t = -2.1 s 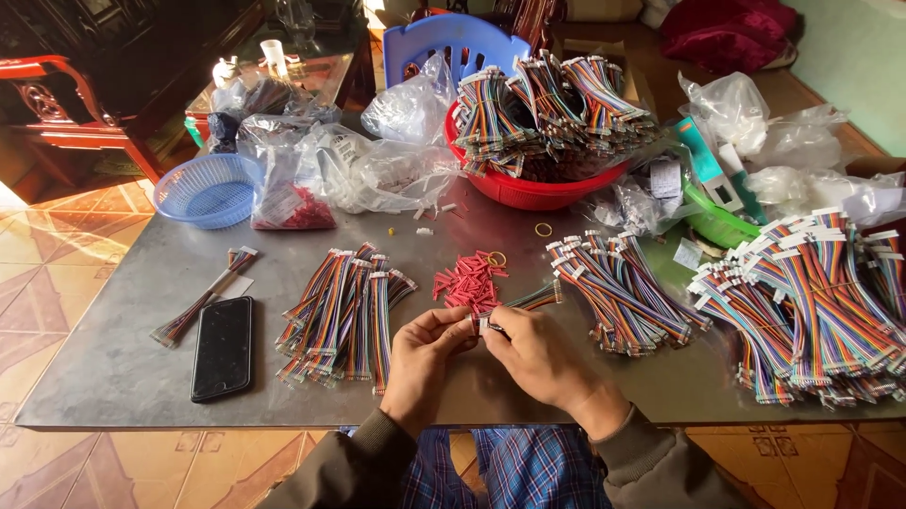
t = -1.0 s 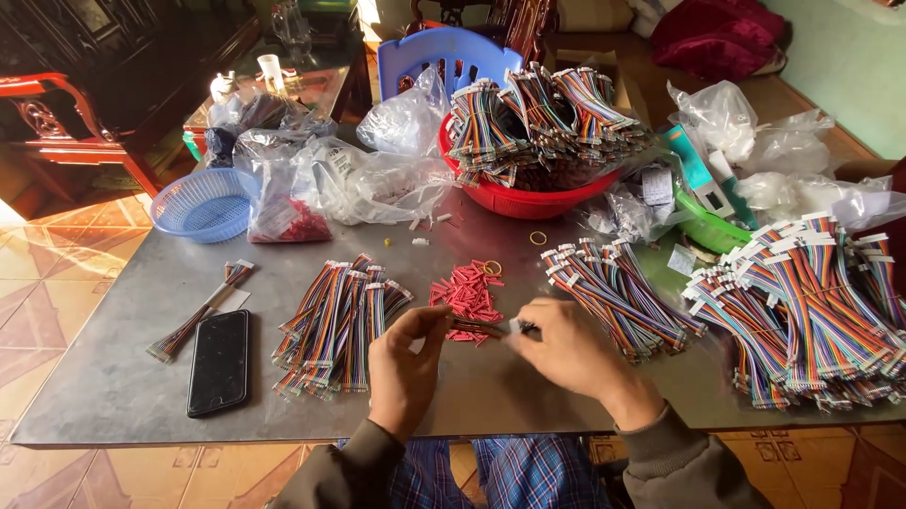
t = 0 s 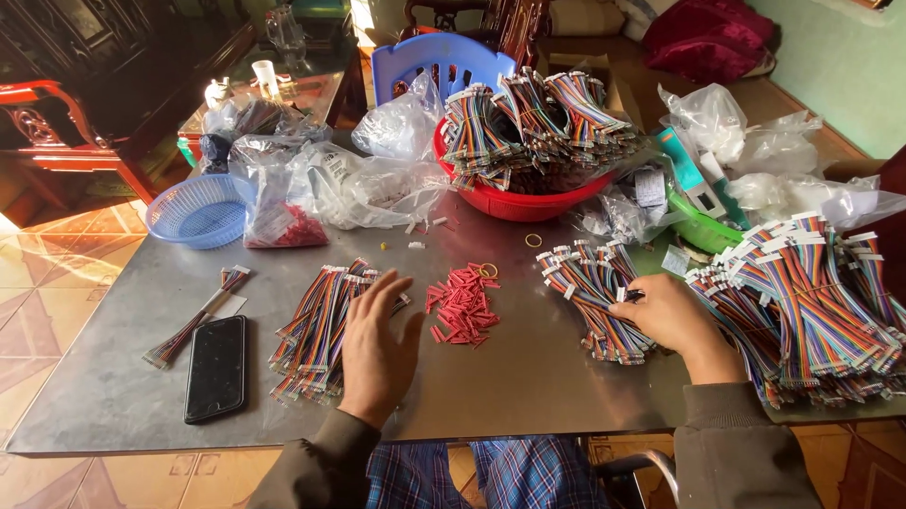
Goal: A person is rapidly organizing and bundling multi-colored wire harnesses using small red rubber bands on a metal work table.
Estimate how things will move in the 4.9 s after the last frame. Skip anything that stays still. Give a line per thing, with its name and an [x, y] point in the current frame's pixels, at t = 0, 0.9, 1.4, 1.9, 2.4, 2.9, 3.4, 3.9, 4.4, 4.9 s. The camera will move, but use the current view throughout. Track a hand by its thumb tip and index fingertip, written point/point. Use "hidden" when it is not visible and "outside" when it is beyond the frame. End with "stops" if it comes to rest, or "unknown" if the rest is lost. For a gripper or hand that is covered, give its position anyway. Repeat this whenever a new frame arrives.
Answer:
small black tool with white tip: [628, 294] [512, 316] [493, 335] [491, 338] [488, 336] [507, 317] [522, 316] [510, 324] [501, 324] [493, 332]
rainbow wire harness: hidden [481, 316] [446, 325] [452, 285] [450, 279] [472, 273] [472, 275] [473, 273] [505, 298] [517, 311]
left hand: [420, 315]/[410, 279] [455, 319]/[461, 305] [402, 307]/[412, 288] [399, 306]/[400, 291] [398, 305]/[400, 292] [433, 318]/[429, 303] [429, 315]/[424, 301] [427, 314]/[420, 299] [455, 328]/[456, 315] [467, 332]/[467, 323]
right hand: [613, 314]/[629, 306] [513, 327]/[510, 317] [485, 345]/[485, 336] [488, 348]/[487, 339] [489, 343]/[470, 330] [497, 326]/[495, 320] [509, 328]/[507, 324] [524, 326]/[516, 321] [482, 327]/[474, 318] [477, 343]/[464, 320]

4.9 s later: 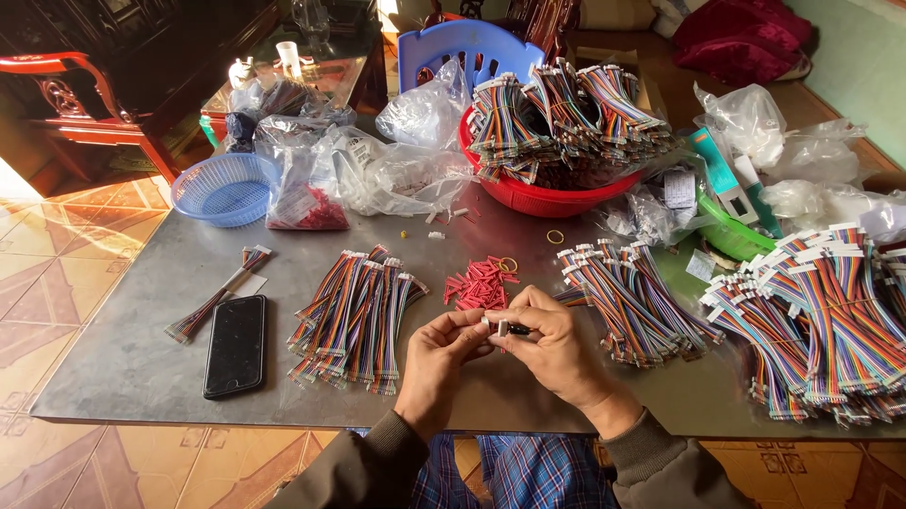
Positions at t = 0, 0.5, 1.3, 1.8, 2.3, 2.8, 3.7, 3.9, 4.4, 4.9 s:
small black tool with white tip: [512, 328] [498, 336] [497, 335] [501, 333] [508, 320] [636, 283] [513, 335] [517, 332] [526, 316] [505, 331]
rainbow wire harness: [538, 308] [520, 318] [529, 307] [536, 305] [478, 306] hidden hidden hidden hidden hidden
rainbow wire harness: hidden hidden hidden hidden hidden hidden [496, 271] [516, 293] [532, 288] [545, 302]
left hand: [485, 327]/[485, 317] [478, 324]/[480, 317] [488, 333]/[488, 324] [495, 333]/[499, 327] [462, 311]/[421, 267] [398, 293]/[375, 246] [447, 302]/[448, 288] [459, 312]/[459, 300] [472, 318]/[471, 306] [481, 322]/[482, 309]
right hand: [495, 339]/[484, 315] [486, 340]/[473, 308] [500, 341]/[512, 356] [505, 339]/[512, 348] [488, 331]/[513, 349] [620, 293]/[633, 287] [504, 344]/[507, 340] [521, 335]/[500, 322] [502, 318]/[490, 308] [506, 336]/[485, 310]

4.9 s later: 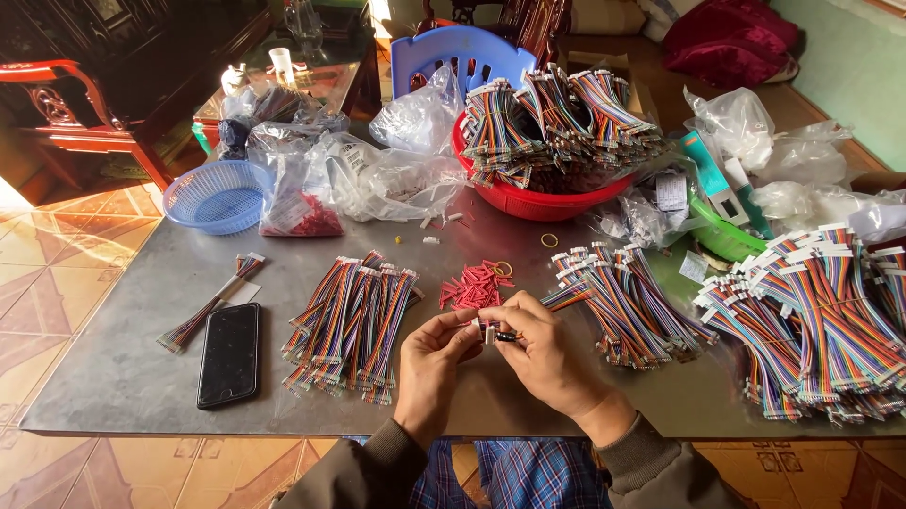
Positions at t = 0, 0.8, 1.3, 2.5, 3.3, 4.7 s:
small black tool with white tip: [500, 335] [503, 319] [495, 332] [542, 327] [644, 290] [519, 321]
rainbow wire harness: [539, 305] [537, 302] [525, 307] [490, 324] hidden hidden
left hand: [476, 327]/[478, 313] [473, 326]/[469, 316] [486, 333]/[485, 325] [463, 315]/[463, 311] [422, 298]/[401, 259] [459, 317]/[459, 302]
right hand: [501, 340]/[480, 315] [490, 336]/[493, 326] [498, 339]/[511, 351] [525, 337]/[547, 346] [628, 302]/[638, 305] [496, 325]/[487, 318]

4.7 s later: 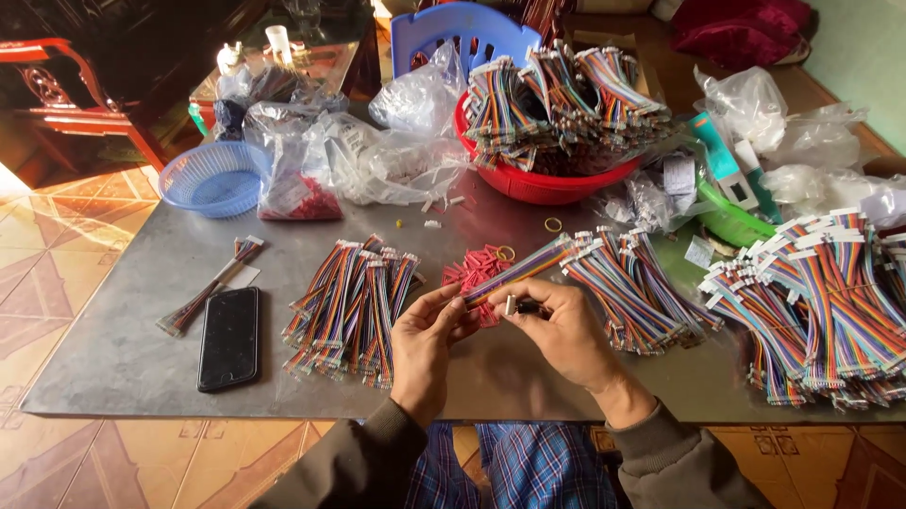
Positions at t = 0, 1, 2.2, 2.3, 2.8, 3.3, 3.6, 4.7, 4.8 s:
small black tool with white tip: [521, 305] [513, 315] [499, 320] [501, 323] [525, 309] [630, 280] [634, 274] [522, 303] [529, 299]
rainbow wire harness: [515, 271] [537, 297] [528, 296] [531, 293] [494, 303] hidden hidden hidden hidden
left hand: [460, 302]/[460, 287] [484, 312]/[486, 303] [489, 322]/[490, 315] [494, 325]/[494, 319] [467, 299]/[436, 258] [398, 271]/[351, 233] [447, 293]/[430, 259] [448, 298]/[445, 282] [450, 299]/[447, 283]
right hand: [497, 310]/[488, 303] [487, 325]/[488, 308] [508, 326]/[524, 340] [506, 328]/[519, 341] [501, 320]/[528, 339] [606, 300]/[622, 295] [622, 289]/[630, 285] [502, 317]/[512, 315] [500, 317]/[508, 312]

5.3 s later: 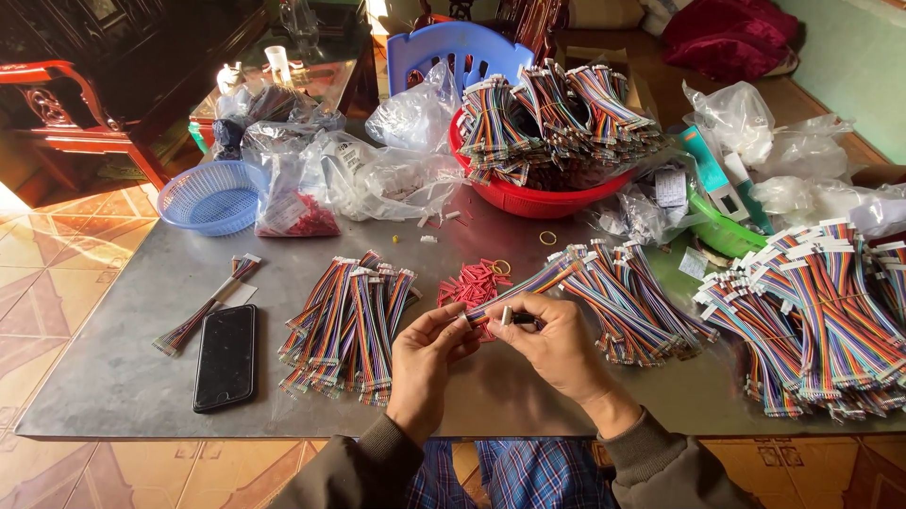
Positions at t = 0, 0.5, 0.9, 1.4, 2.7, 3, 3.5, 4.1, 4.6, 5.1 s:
small black tool with white tip: [517, 318] [509, 327] [506, 330] [491, 334] [489, 334] [495, 330] [528, 331] [614, 292] [535, 316] [515, 319]
rainbow wire harness: [522, 288] [531, 304] [519, 314] [511, 314] [518, 303] [529, 308] [487, 326] hidden hidden hidden
rainbow wire harness: hidden hidden hidden hidden hidden hidden hidden hidden [504, 330] [467, 335]
left hand: [464, 321]/[466, 307] [479, 329]/[478, 320] [479, 327]/[480, 321] [471, 327]/[470, 320] [487, 339]/[488, 337] [481, 333]/[483, 328] [458, 318]/[463, 310] [390, 298]/[339, 244] [483, 326]/[485, 307] [407, 295]/[414, 280]
right hand: [489, 325]/[486, 320] [486, 341]/[478, 319] [483, 341]/[478, 323] [479, 338]/[465, 314] [498, 340]/[510, 354] [498, 336]/[516, 351] [503, 338]/[519, 346] [599, 308]/[610, 300] [522, 331]/[533, 334] [512, 329]/[516, 321]

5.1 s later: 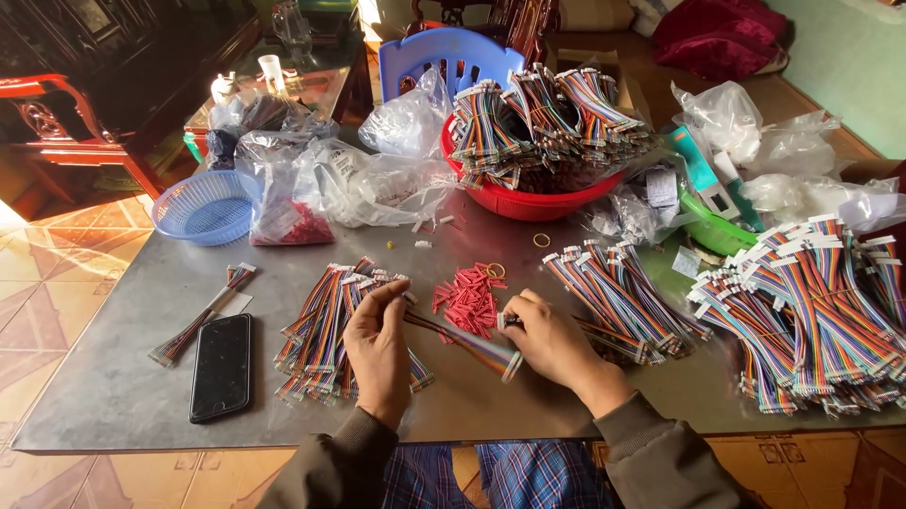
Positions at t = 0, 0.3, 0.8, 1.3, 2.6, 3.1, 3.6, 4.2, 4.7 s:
small black tool with white tip: [510, 321] [531, 298] [539, 301] [493, 337] [496, 324] [492, 340] [495, 339] [504, 329] [569, 299]
rainbow wire harness: [462, 338] [461, 269] [475, 307] [527, 296] [528, 309] [524, 318] [523, 311] [467, 333] hidden
left hand: [400, 300]/[407, 285] [410, 302]/[408, 296] [426, 315]/[432, 301] [459, 325]/[461, 309] [469, 331]/[468, 321] [481, 338]/[484, 328] [488, 343]/[490, 338] [446, 318]/[431, 277] [408, 296]/[406, 261]
right hand: [507, 330]/[511, 322] [526, 306]/[523, 303] [512, 307]/[506, 304] [501, 337]/[475, 313] [486, 338]/[486, 335] [489, 344]/[505, 360] [498, 343]/[513, 357] [476, 345]/[490, 350] [552, 316]/[563, 316]

